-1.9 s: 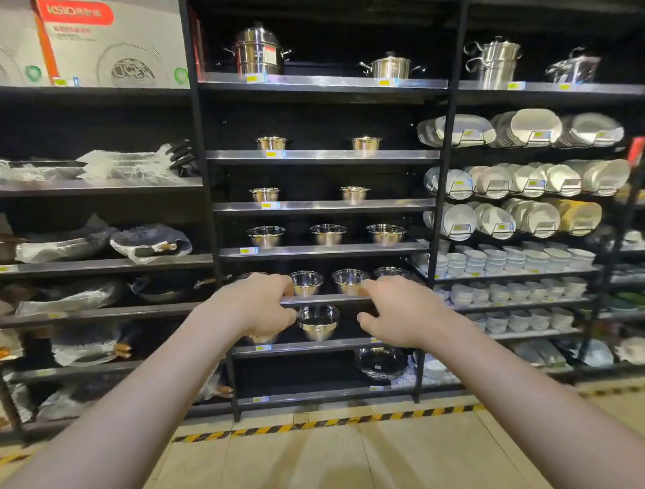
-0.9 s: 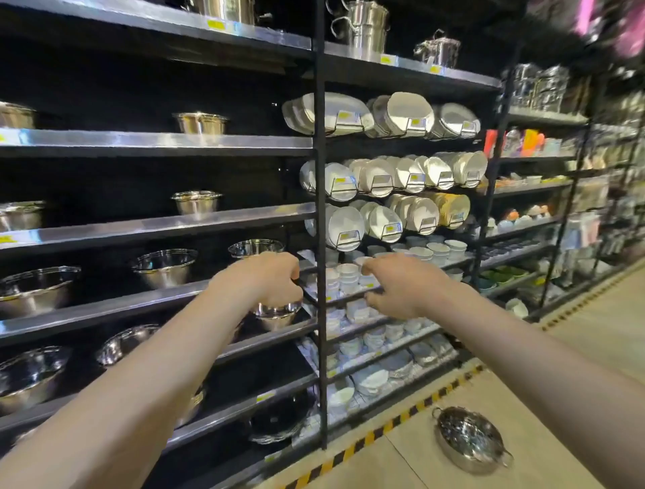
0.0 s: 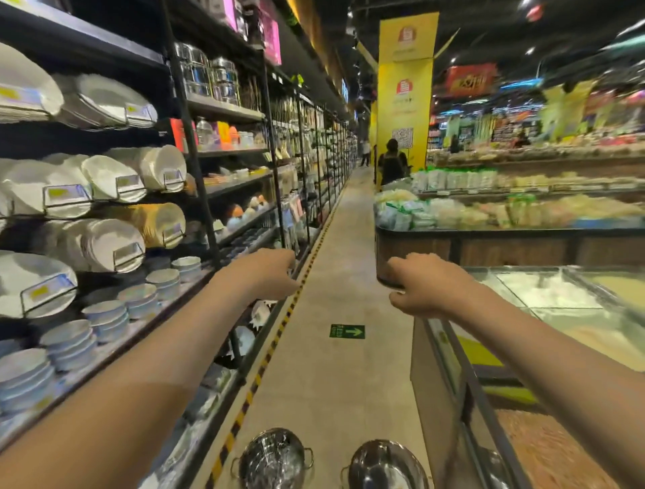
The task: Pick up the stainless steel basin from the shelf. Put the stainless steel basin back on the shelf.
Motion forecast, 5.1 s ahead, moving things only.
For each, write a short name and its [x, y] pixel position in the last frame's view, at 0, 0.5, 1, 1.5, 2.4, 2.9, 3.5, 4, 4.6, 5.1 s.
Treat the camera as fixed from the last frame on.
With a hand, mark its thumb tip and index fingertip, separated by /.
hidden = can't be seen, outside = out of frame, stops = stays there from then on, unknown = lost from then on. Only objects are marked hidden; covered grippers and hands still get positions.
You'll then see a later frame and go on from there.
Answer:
divided steel basin with red label: [388, 470] [388, 470] [388, 470] [388, 470] outside [366, 445] [358, 291] [352, 257] [269, 293] outside
left hand: [294, 283]/[294, 273] [337, 260]/[337, 250] [352, 369]/[350, 348] outside/[361, 468] outside/[337, 476] [340, 435]/[331, 411] [330, 276]/[319, 268] [321, 244]/[307, 243] [219, 293]/[193, 286] outside
right hand: [386, 294]/[394, 278] [381, 267]/[387, 261] [367, 376]/[376, 356] outside outside/[402, 484] [387, 441]/[406, 427] [380, 281]/[403, 279] [373, 241]/[392, 243] [283, 269]/[295, 266] [47, 479]/[58, 431]

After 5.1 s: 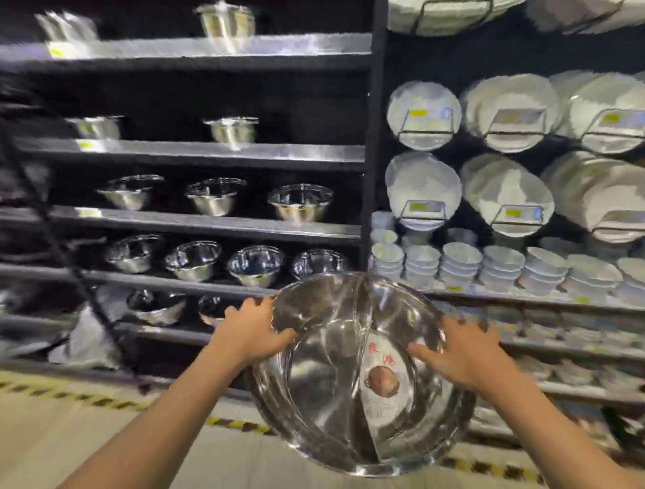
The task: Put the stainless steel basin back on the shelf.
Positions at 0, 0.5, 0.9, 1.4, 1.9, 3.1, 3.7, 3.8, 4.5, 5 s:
divided steel basin with red label: [361, 373] [187, 346] [122, 314] [134, 306] [166, 377] [234, 381] [228, 367] [230, 364] [213, 357] [213, 357]
left hand: [294, 331]/[268, 309] [125, 324]/[99, 328] [59, 285]/[36, 306] [94, 282]/[92, 276] [144, 353]/[144, 339] [201, 402]/[197, 385] [217, 384]/[210, 377] [219, 383]/[210, 377] [206, 366]/[202, 361] [186, 283]/[187, 275]
right hand: [409, 345]/[438, 323] [222, 308]/[253, 303] [159, 281]/[188, 281] [170, 286]/[198, 278] [203, 366]/[233, 358] [249, 375]/[265, 379] [235, 386]/[253, 377] [237, 385]/[254, 377] [220, 372]/[232, 373] [203, 291]/[228, 281]

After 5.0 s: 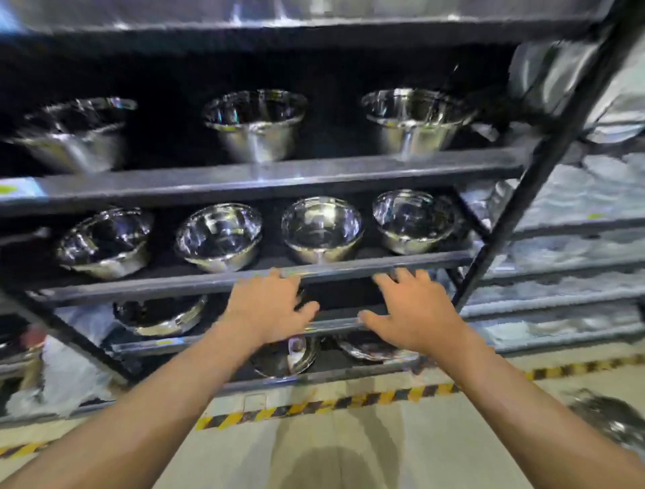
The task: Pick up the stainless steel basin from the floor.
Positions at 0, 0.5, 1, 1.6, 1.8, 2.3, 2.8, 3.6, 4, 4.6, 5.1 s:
divided steel pot with glass lid: [611, 419] [611, 419] [611, 419] [611, 419] [611, 419] [611, 419] [611, 419] [617, 447] [627, 457] [633, 462] outside
left hand: [317, 303]/[294, 284] [544, 179]/[499, 154] outside outside outside outside outside [614, 422]/[602, 402] [625, 431]/[620, 414] [626, 429]/[619, 413] outside
right hand: [359, 312]/[377, 281] [639, 225]/outside outside outside outside outside outside outside outside outside outside

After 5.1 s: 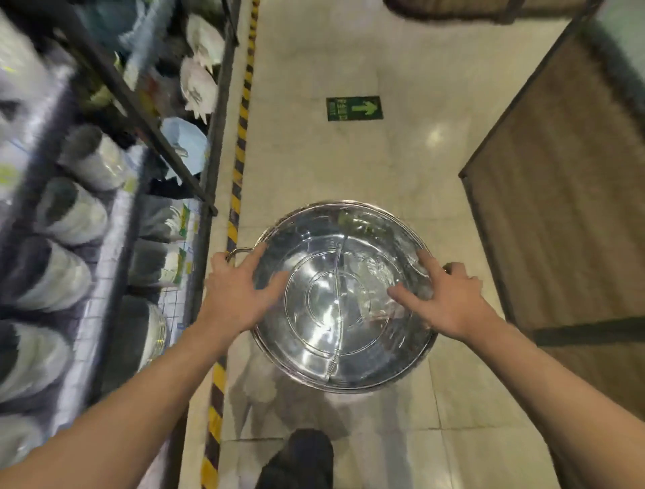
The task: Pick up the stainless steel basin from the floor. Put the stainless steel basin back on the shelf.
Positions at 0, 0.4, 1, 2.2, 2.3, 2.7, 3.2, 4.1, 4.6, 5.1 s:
divided steel pot with glass lid: [341, 296] outside hidden hidden hidden hidden hidden hidden hidden hidden
left hand: [285, 270]/[262, 241] outside unknown

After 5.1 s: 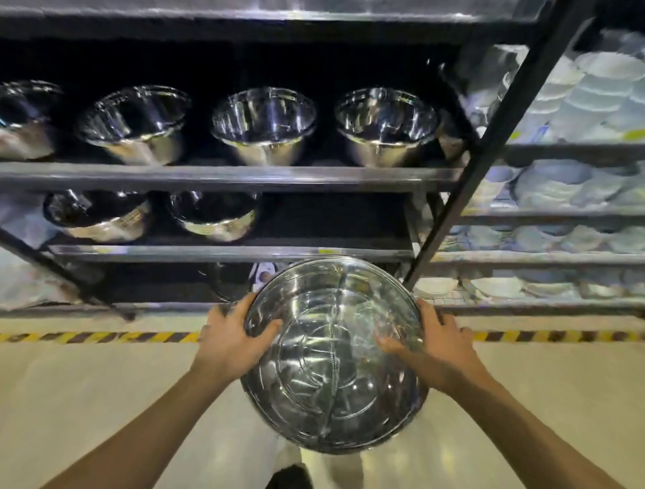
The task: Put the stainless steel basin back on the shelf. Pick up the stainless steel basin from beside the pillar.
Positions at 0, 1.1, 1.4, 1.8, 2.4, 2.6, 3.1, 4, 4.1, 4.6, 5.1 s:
divided steel pot with glass lid: [335, 353] [329, 234] [329, 235] [328, 226] [339, 216] [342, 217] [343, 217] [343, 217] [343, 217] [343, 217] hidden
left hand: [281, 318]/[253, 292] [299, 221]/[283, 219] [315, 265]/[292, 235] [318, 254]/[292, 230] [333, 229]/[311, 217] [338, 234]/[318, 218] [325, 243]/[321, 223] outside outside unknown
right hand: [379, 338]/[416, 299] [357, 226]/[382, 220] [358, 220]/[378, 229] [335, 271]/[365, 239] [348, 231]/[368, 234] [355, 235]/[372, 235] [362, 250]/[369, 226] outside outside unknown

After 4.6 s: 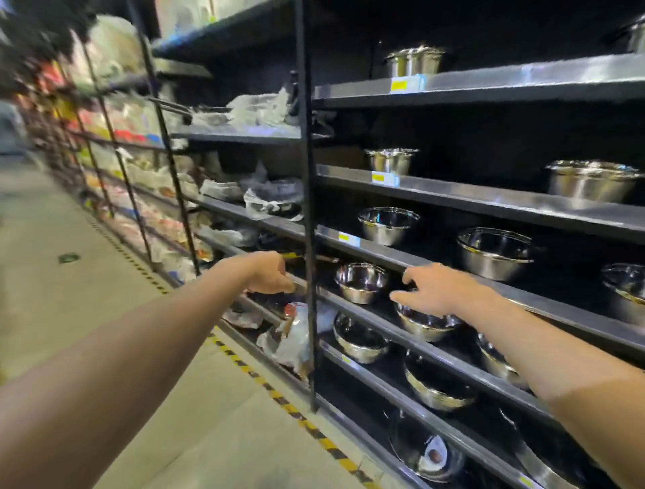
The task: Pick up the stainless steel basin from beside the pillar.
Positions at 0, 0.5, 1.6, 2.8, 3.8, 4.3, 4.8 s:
left hand: [295, 288]/[279, 294] [101, 330]/[78, 336] outside outside outside outside outside
right hand: [389, 293]/[409, 290] [192, 301]/[204, 282] outside outside outside outside [27, 422]/[40, 390]

